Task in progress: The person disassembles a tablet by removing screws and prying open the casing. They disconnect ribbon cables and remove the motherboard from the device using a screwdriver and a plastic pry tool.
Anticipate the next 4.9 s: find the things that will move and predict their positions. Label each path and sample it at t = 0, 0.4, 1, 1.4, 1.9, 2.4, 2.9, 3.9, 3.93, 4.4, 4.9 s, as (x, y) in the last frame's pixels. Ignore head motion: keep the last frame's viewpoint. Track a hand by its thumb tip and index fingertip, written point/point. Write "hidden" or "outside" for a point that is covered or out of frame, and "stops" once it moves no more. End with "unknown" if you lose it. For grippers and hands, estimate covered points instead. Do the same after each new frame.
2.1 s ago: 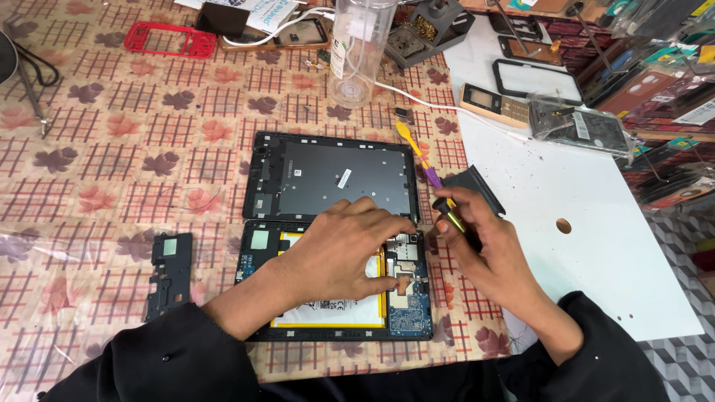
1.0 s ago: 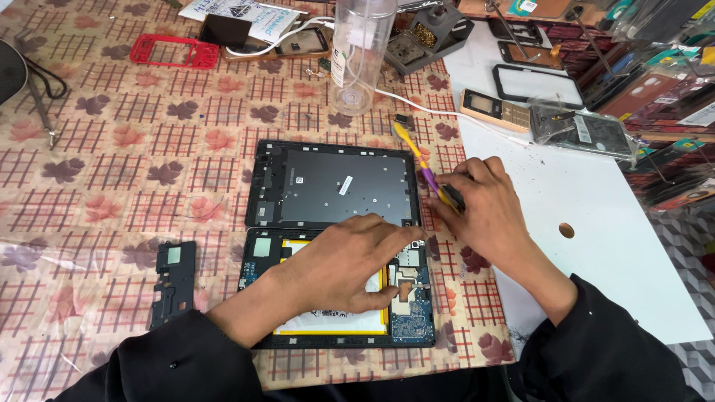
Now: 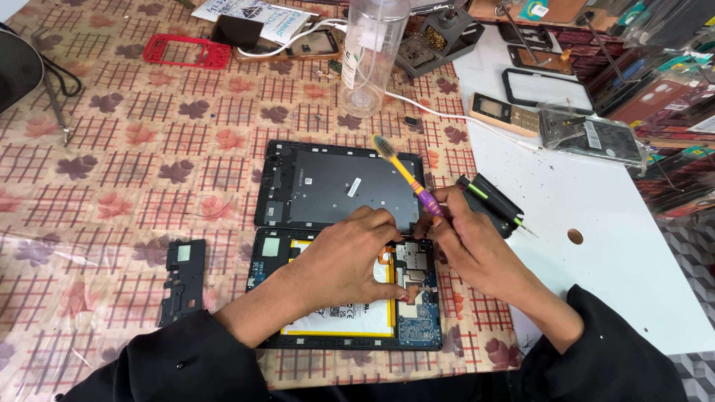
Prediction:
yellow and purple toothbrush: (423, 195) (440, 182) (495, 256) (472, 251) (472, 262) (464, 248) (466, 248) (492, 244) (495, 245) (468, 243) (466, 257)
small metal shield plate: (412, 259) (416, 256) (337, 297) hidden hidden hidden hidden hidden hidden hidden hidden
left hand: (405, 303)/(397, 241) (408, 290)/(399, 237) (350, 281)/(352, 284) (387, 288)/(387, 269) (381, 262)/(387, 252) (388, 266)/(380, 263) (387, 267)/(382, 261) (388, 260)/(396, 254) (388, 260)/(396, 255) (385, 259)/(389, 253) (382, 259)/(388, 254)
right hand: (435, 221)/(430, 206) (449, 208)/(438, 203) (514, 275)/(503, 249) (496, 267)/(487, 246) (487, 275)/(478, 257) (485, 264)/(476, 246) (493, 268)/(480, 248) (516, 264)/(500, 239) (515, 262)/(501, 239) (494, 265)/(475, 238) (490, 275)/(475, 251)

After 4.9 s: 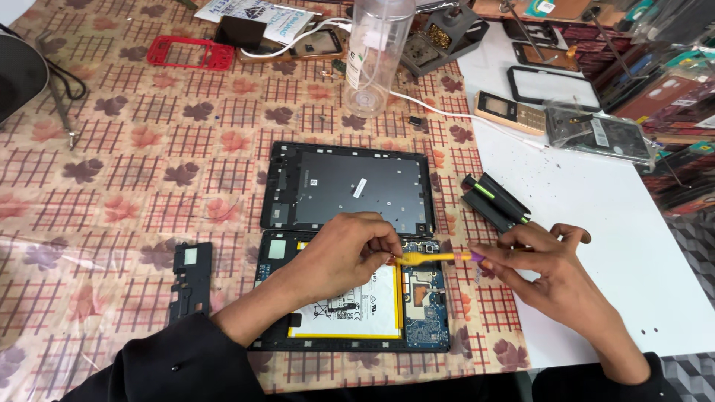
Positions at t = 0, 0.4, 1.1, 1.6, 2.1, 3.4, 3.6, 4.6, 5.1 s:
yellow and purple toothbrush: (471, 257) (480, 242) (500, 220) (488, 230) (484, 234) (477, 240) (476, 240) (494, 302) (506, 318)
left hand: (387, 259)/(393, 254) (391, 259)/(396, 252) (401, 281)/(401, 273) (407, 276)/(398, 273) (400, 290)/(392, 280) (385, 283)/(406, 288) (389, 282)/(405, 291) (415, 339)/(405, 277) (416, 357)/(439, 252)
right hand: (496, 274)/(481, 250) (505, 264)/(491, 237) (515, 238)/(508, 214) (504, 247)/(495, 220) (499, 252)/(491, 226) (496, 257)/(485, 233) (497, 257)/(485, 233) (519, 314)/(501, 289) (533, 337)/(516, 308)

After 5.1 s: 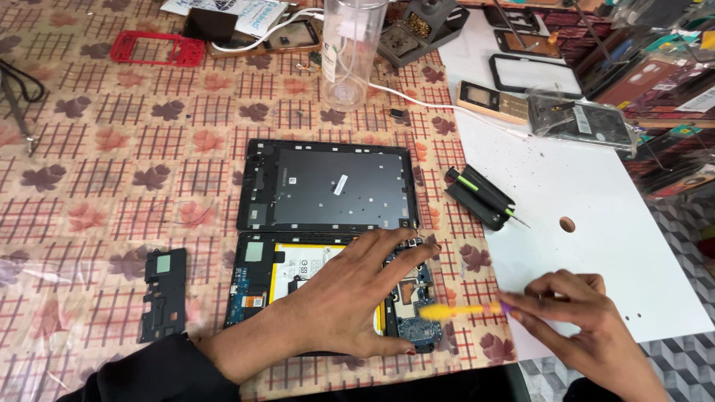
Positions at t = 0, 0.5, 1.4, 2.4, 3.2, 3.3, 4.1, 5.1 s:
yellow and purple toothbrush: (496, 308) (485, 324) (480, 350) (466, 339) (463, 325) (459, 333) (495, 306) (488, 285)
left hand: (406, 354)/(426, 246) (406, 363)/(432, 246) (378, 364)/(434, 254) stops
right hand: (523, 326)/(506, 297) (506, 336)/(485, 310) (505, 363)/(485, 341) (501, 359)/(481, 334) (498, 344)/(477, 315) (490, 351)/(476, 330) (524, 327)/(511, 298) (513, 303)/(500, 275)

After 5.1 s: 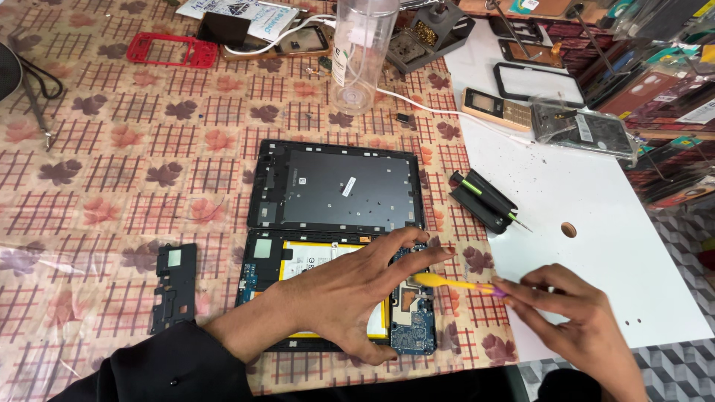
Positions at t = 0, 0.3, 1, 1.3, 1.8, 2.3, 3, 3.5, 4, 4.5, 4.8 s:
yellow and purple toothbrush: (489, 289) (470, 281) (469, 273) (468, 278) (466, 289) (472, 268) (500, 260) (502, 263) (469, 271) (468, 281) (476, 316)
left hand: (385, 365)/(439, 256) (385, 366)/(440, 254) (390, 363)/(432, 234) (391, 366)/(432, 231) (389, 365)/(432, 234) (391, 365)/(432, 234) (389, 365)/(435, 237) (387, 364)/(433, 238) (387, 363)/(433, 239) (388, 365)/(434, 242) (389, 366)/(437, 244)
right hand: (514, 307)/(502, 280) (501, 299)/(483, 268) (494, 288)/(480, 261) (496, 294)/(478, 267) (492, 304)/(472, 278) (500, 284)/(484, 256) (524, 274)/(510, 251) (525, 277)/(513, 252) (499, 290)/(483, 263) (499, 300)/(484, 275) (508, 333)/(487, 302)

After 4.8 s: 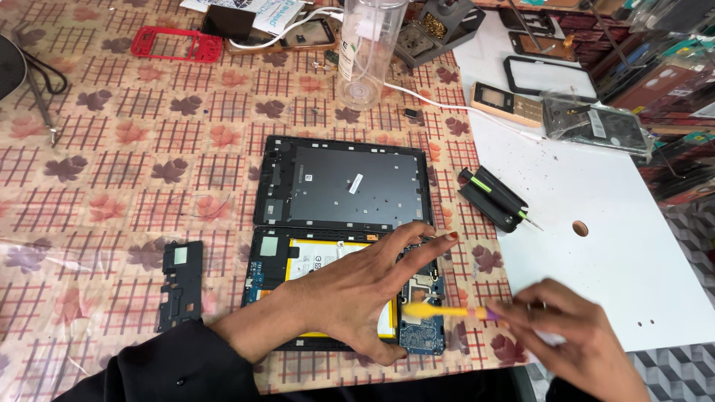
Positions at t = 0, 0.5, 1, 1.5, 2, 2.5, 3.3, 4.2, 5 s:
yellow and purple toothbrush: (483, 314) (494, 306) (500, 305) (498, 293) (489, 287) (518, 299) (498, 322) (493, 343) (478, 344)
right hand: (515, 332)/(493, 300) (523, 327)/(516, 303) (525, 324)/(515, 299) (522, 309)/(510, 283) (518, 307)/(506, 282) (540, 320)/(531, 292) (521, 339)/(505, 308) (517, 357)/(502, 335) (512, 361)/(493, 335)

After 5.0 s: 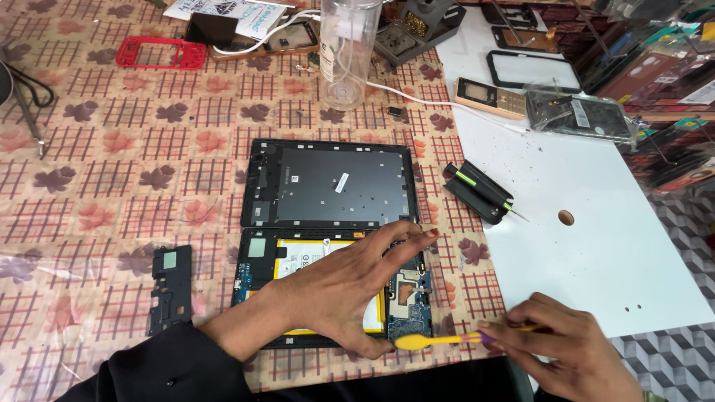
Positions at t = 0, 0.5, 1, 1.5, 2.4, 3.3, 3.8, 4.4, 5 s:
yellow and purple toothbrush: (475, 337) (473, 348) (516, 327) (552, 309) (484, 337) (491, 347) (460, 323) (491, 305) (483, 272)
blue tablet motherboard: (409, 293) (412, 292) (413, 292) (414, 275) (398, 262) (399, 260) (408, 280) (411, 281) (405, 282)
left hand: (384, 357)/(425, 238) (395, 357)/(434, 249) (392, 354)/(434, 258) (380, 300)/(433, 237) (391, 291)/(425, 243) (390, 289)/(422, 243) (400, 274)/(418, 248) (403, 276)/(409, 266) (392, 300)/(388, 231)
right hand: (509, 352)/(489, 327) (499, 357)/(489, 338) (543, 340)/(541, 332) (564, 318)/(568, 296) (496, 351)/(496, 344) (507, 364)/(503, 344) (492, 335)/(484, 319) (519, 317)/(503, 293) (511, 288)/(499, 265)

